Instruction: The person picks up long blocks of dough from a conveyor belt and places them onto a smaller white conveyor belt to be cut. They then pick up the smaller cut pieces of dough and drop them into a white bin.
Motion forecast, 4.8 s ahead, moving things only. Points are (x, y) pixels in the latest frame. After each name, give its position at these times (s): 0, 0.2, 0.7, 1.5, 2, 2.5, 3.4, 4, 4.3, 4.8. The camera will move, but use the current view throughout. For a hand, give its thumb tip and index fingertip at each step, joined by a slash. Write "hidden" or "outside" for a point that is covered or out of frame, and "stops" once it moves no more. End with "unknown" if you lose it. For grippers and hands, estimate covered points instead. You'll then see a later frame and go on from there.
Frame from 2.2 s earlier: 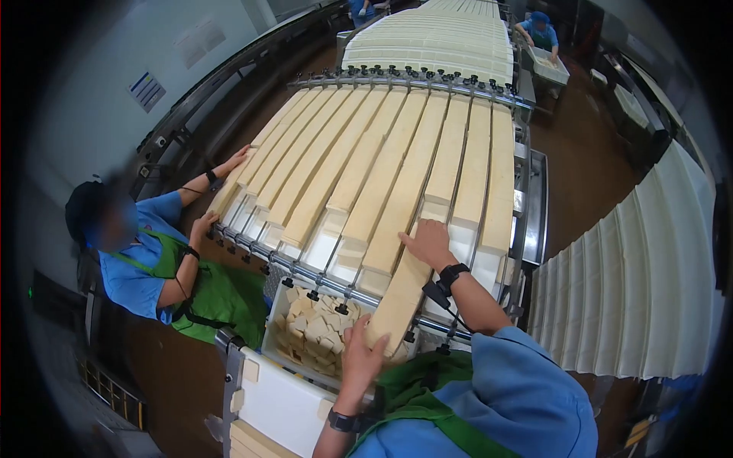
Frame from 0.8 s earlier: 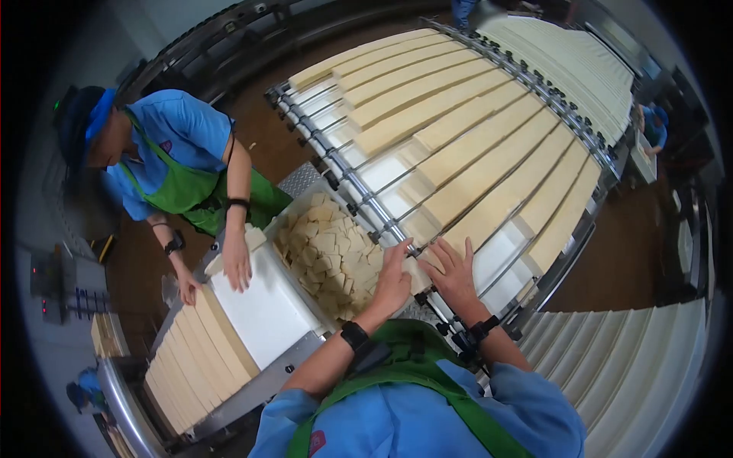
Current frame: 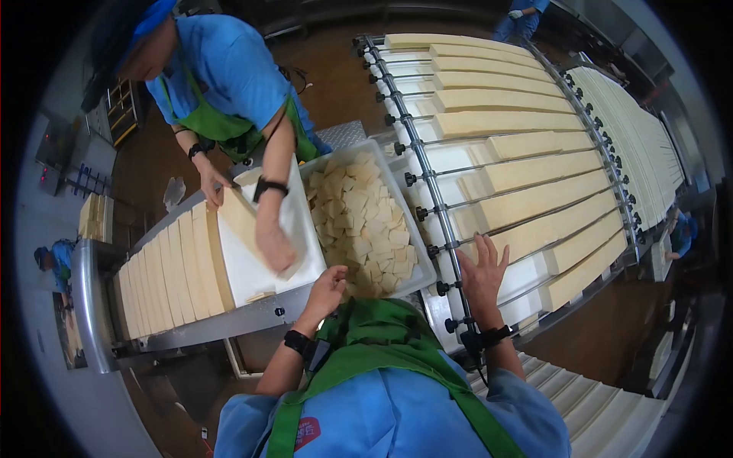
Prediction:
long dough block: (208, 261) (208, 261) (208, 261) (208, 261) (212, 256) (227, 249) (334, 235) (493, 292) (519, 279) (536, 272)
left hand: (344, 283)/(344, 269) (355, 287)/(356, 274) (359, 295)/(360, 281) (236, 309)/(212, 313) (236, 297)/(211, 297) (243, 289)/(218, 286) (294, 275)/(273, 249) (471, 323)/(474, 286) (487, 301)/(490, 273) (463, 297)/(483, 267)
right hand: (464, 267)/(459, 252) (465, 265)/(459, 254) (465, 262)/(460, 250) (289, 236)/(276, 216) (208, 216)/(207, 201) (225, 208)/(231, 192) (368, 214)/(394, 199) (538, 259)/(548, 257) (532, 269)/(551, 262) (479, 300)/(496, 273)

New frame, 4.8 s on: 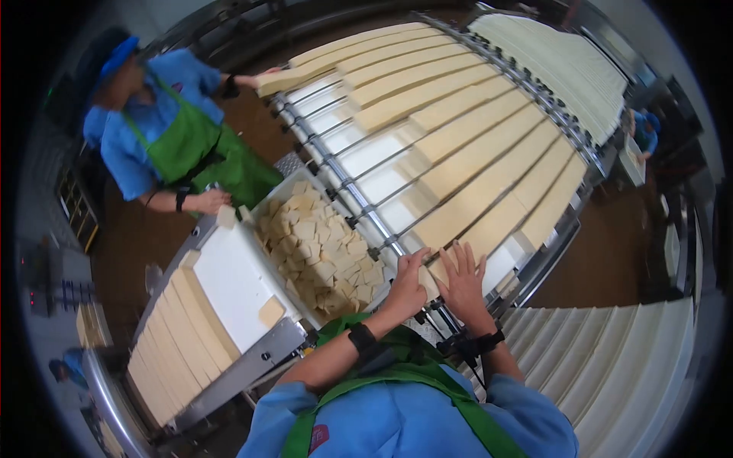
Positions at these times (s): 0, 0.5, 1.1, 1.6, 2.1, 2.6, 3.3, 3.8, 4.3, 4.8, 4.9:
long dough block: (206, 318) (206, 318) (217, 308) (219, 305) (234, 286) (276, 266) (478, 293) (510, 266) (504, 268) (498, 246) (498, 246)
small dough piece: hidden hidden hidden hidden hidden hidden hidden hidden (432, 312) (337, 308) hidden
left hand: (417, 286)/(425, 250) (250, 328)/(227, 325) (231, 348)/(209, 355) (235, 346)/(213, 351) (240, 332)/(216, 330) (268, 316)/(240, 299) (442, 339)/(437, 308) (458, 315)/(455, 279) (421, 310)/(434, 268) (332, 289)/(318, 263) (330, 288)/(314, 263)
right hand: (437, 282)/(443, 250) (341, 264)/(332, 229) (185, 285)/(178, 270) (186, 278)/(185, 264) (216, 241)/(222, 224) (285, 223)/(301, 205) (512, 240)/(516, 240) (477, 290)/(486, 266) (459, 314)/(452, 295) (457, 317)/(454, 290) (454, 319)/(455, 288)

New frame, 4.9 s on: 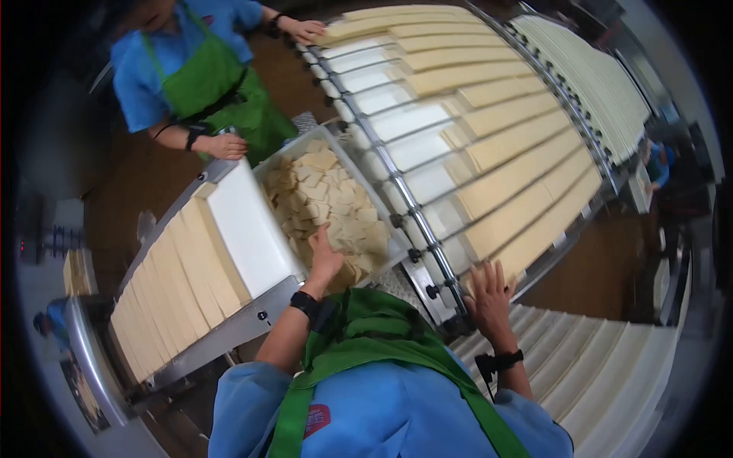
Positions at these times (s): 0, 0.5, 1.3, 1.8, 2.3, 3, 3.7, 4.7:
long dough block: (219, 254) (219, 254) (245, 248) (257, 232) (279, 212) (402, 126) (413, 119) (435, 110)
left hand: (342, 251)/(329, 222) (233, 307)/(209, 310) (252, 301)/(223, 296) (253, 282)/(221, 279) (275, 260)/(246, 247) (375, 136)/(371, 103) (381, 117)/(359, 100) (228, 295)/(209, 294)
right hand: (465, 300)/(472, 269) (391, 239)/(386, 204) (192, 216)/(193, 201) (221, 190)/(227, 170) (277, 164)/(287, 137) (434, 95)/(453, 98) (435, 102)/(455, 90) (234, 193)/(225, 175)

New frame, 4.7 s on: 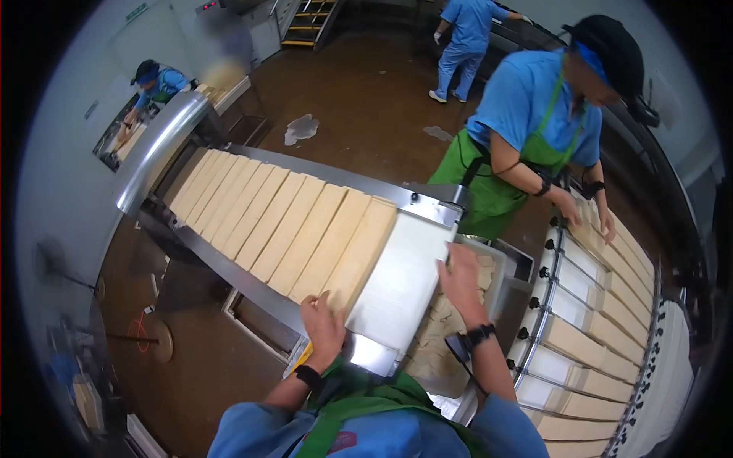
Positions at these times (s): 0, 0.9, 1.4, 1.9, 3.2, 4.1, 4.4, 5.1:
long dough block: (360, 255) (386, 267) (477, 315) (569, 374) (581, 380) (591, 382) (605, 386) (581, 363)
small dough piece: hidden hidden hidden hidden hidden hidden (487, 326) (391, 341)
left hand: (345, 313)/(332, 294) (364, 315)/(343, 285) (405, 326)/(407, 296) (527, 368)/(551, 344) (532, 352)/(540, 334) (530, 354)/(542, 337) (533, 353)/(546, 339) (387, 318)/(390, 307)
right hand: (439, 264)/(449, 244) (423, 235)/(440, 227) (498, 303)/(517, 299) (577, 362)/(581, 369) (584, 374)/(591, 380) (587, 372)/(598, 383) (551, 357)/(571, 353) (518, 328)/(540, 312)

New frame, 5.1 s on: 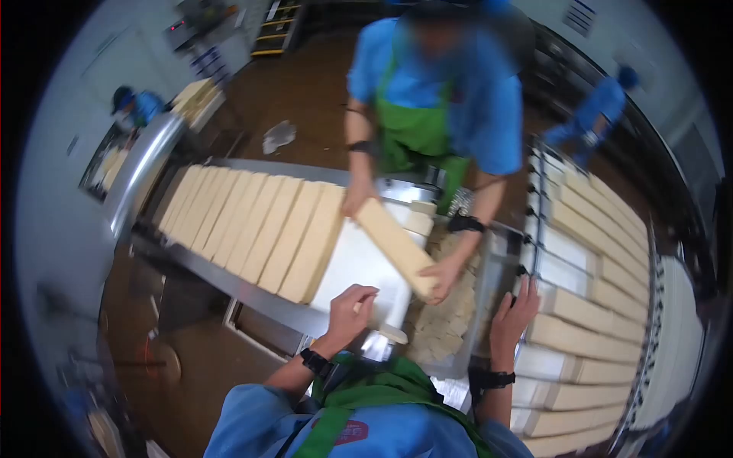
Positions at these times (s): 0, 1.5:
long dough block: (313, 243) (354, 256)
left hand: (371, 299)/(373, 288) (332, 299)/(314, 269)
right hand: (505, 295)/(525, 276) (386, 225)/(403, 222)

